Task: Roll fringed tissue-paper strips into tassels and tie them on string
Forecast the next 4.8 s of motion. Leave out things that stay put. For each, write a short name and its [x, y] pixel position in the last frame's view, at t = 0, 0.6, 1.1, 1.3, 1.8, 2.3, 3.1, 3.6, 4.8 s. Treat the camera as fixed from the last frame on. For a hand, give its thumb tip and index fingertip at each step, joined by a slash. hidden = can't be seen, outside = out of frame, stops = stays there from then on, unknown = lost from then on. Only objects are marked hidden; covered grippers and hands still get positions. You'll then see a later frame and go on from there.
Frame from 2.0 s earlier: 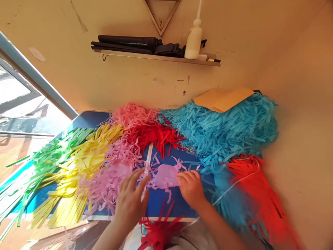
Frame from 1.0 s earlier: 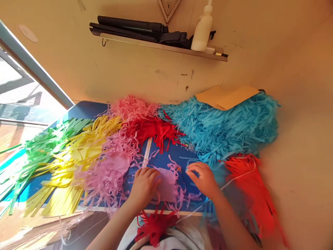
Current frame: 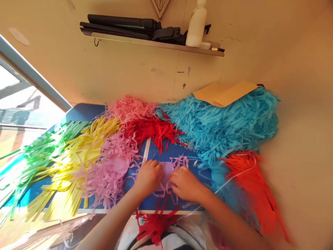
pink fringed tissue-paper sheet: [166, 175] [162, 176] [164, 173] [166, 173] [165, 174] [165, 173] [170, 170] [169, 167] [167, 169]
left hand: [162, 174]/[162, 173] [133, 190]/[130, 181] [159, 185]/[166, 183] [159, 184]/[165, 183] [159, 177]/[161, 180] [158, 168]/[157, 171] [161, 172]/[164, 171] [163, 172]/[165, 171] [158, 171]/[162, 171]
right hand: [173, 181]/[173, 180] [170, 184]/[171, 187] [170, 185]/[171, 185] [196, 170]/[193, 170] [173, 177]/[173, 181] [173, 167]/[173, 170] [182, 163]/[182, 158] [174, 172]/[171, 168] [176, 169]/[177, 171]

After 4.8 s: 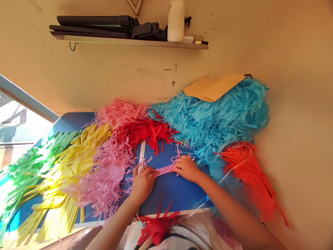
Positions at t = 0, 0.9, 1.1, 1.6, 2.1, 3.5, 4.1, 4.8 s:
left hand: [155, 174]/[160, 173] [154, 170]/[156, 169] [158, 171]/[162, 171] [161, 171]/[161, 173] [154, 172]/[156, 174] [160, 173]/[162, 173] [161, 170]/[162, 173] [156, 171]/[156, 173]
right hand: [173, 169]/[175, 171] [175, 164]/[176, 165] [182, 160]/[178, 156] [169, 169]/[170, 170] [174, 169]/[174, 170] [170, 170]/[170, 172] [167, 169]/[167, 170] [174, 168]/[176, 169]

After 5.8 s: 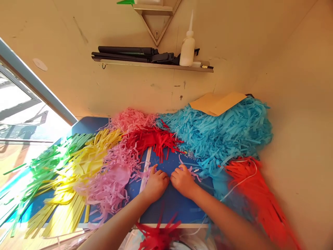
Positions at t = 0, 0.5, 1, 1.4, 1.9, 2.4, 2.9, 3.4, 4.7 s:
pink fringed tissue-paper sheet: [170, 178] [187, 211] [176, 211] [173, 208] [161, 209] [161, 212] [149, 210] [166, 216] [177, 226]
left hand: [168, 178]/[169, 181] [170, 191]/[175, 194] [172, 190]/[174, 192] [172, 190]/[177, 187] [158, 176]/[158, 184] [164, 178]/[164, 184] [150, 178]/[149, 184] [172, 186]/[170, 189] [179, 199]/[179, 204]
right hand: [171, 177]/[172, 181] [174, 188]/[175, 196] [175, 189]/[176, 191] [174, 187]/[177, 187] [188, 156]/[186, 158] [179, 168]/[176, 169] [191, 171]/[188, 173] [180, 186]/[176, 188] [183, 189]/[179, 186]

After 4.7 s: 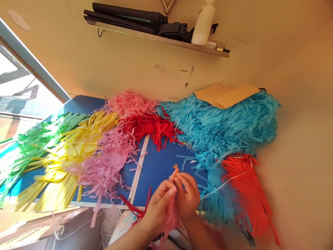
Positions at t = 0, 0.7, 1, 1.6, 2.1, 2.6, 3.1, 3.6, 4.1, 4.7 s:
pink fringed tissue-paper sheet: [170, 214] [165, 204] [163, 203] [147, 177] [149, 178] [168, 207] [170, 191] [168, 206] [166, 208] [168, 200]
left hand: [175, 189]/[174, 193] [171, 176]/[172, 182] [172, 178]/[173, 181] [172, 181]/[174, 184] [173, 183]/[175, 185] [173, 187]/[175, 191] [174, 187]/[175, 191] [174, 186]/[175, 188] [174, 186]/[176, 187] [176, 190]/[179, 187]
right hand: [178, 179]/[175, 176] [182, 176]/[179, 178] [179, 179]/[176, 182] [179, 180]/[176, 182] [179, 183]/[176, 184] [180, 185]/[177, 189] [179, 187]/[177, 190] [180, 186]/[178, 190] [180, 186]/[178, 189] [178, 187]/[180, 191]

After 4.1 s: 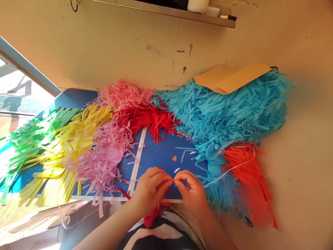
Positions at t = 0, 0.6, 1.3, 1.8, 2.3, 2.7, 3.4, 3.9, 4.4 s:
pink fringed tissue-paper sheet: [162, 203] [165, 194] [163, 197] [167, 184] [164, 192] [172, 196] [172, 200] [168, 197] [168, 202]
white string: [231, 169] [231, 169] [231, 169] [231, 169] [231, 169] [231, 169] [219, 172] [223, 175] [206, 170]
left hand: [170, 180]/[173, 181] [173, 183]/[175, 180] [170, 183]/[171, 186] [171, 184]/[173, 181] [174, 183]/[174, 186] [177, 183]/[174, 187] [179, 181]/[174, 185] [174, 173]/[171, 174] [168, 174]/[166, 174]
right hand: [177, 180]/[175, 182] [175, 181]/[177, 185] [175, 181]/[178, 186] [179, 181]/[180, 185] [177, 184]/[178, 187] [194, 171]/[192, 169] [241, 145]/[237, 147] [248, 145]/[242, 146] [177, 175]/[175, 181]

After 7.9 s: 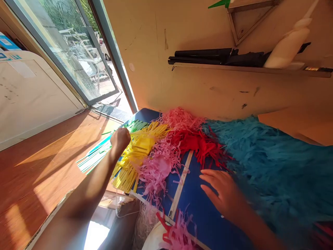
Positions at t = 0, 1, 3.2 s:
yellow fringed tissue-paper sheet: [138, 144] [136, 137] [214, 180]
left hand: [129, 133]/[128, 133] [113, 111]/[111, 113] [200, 193]/[203, 193]

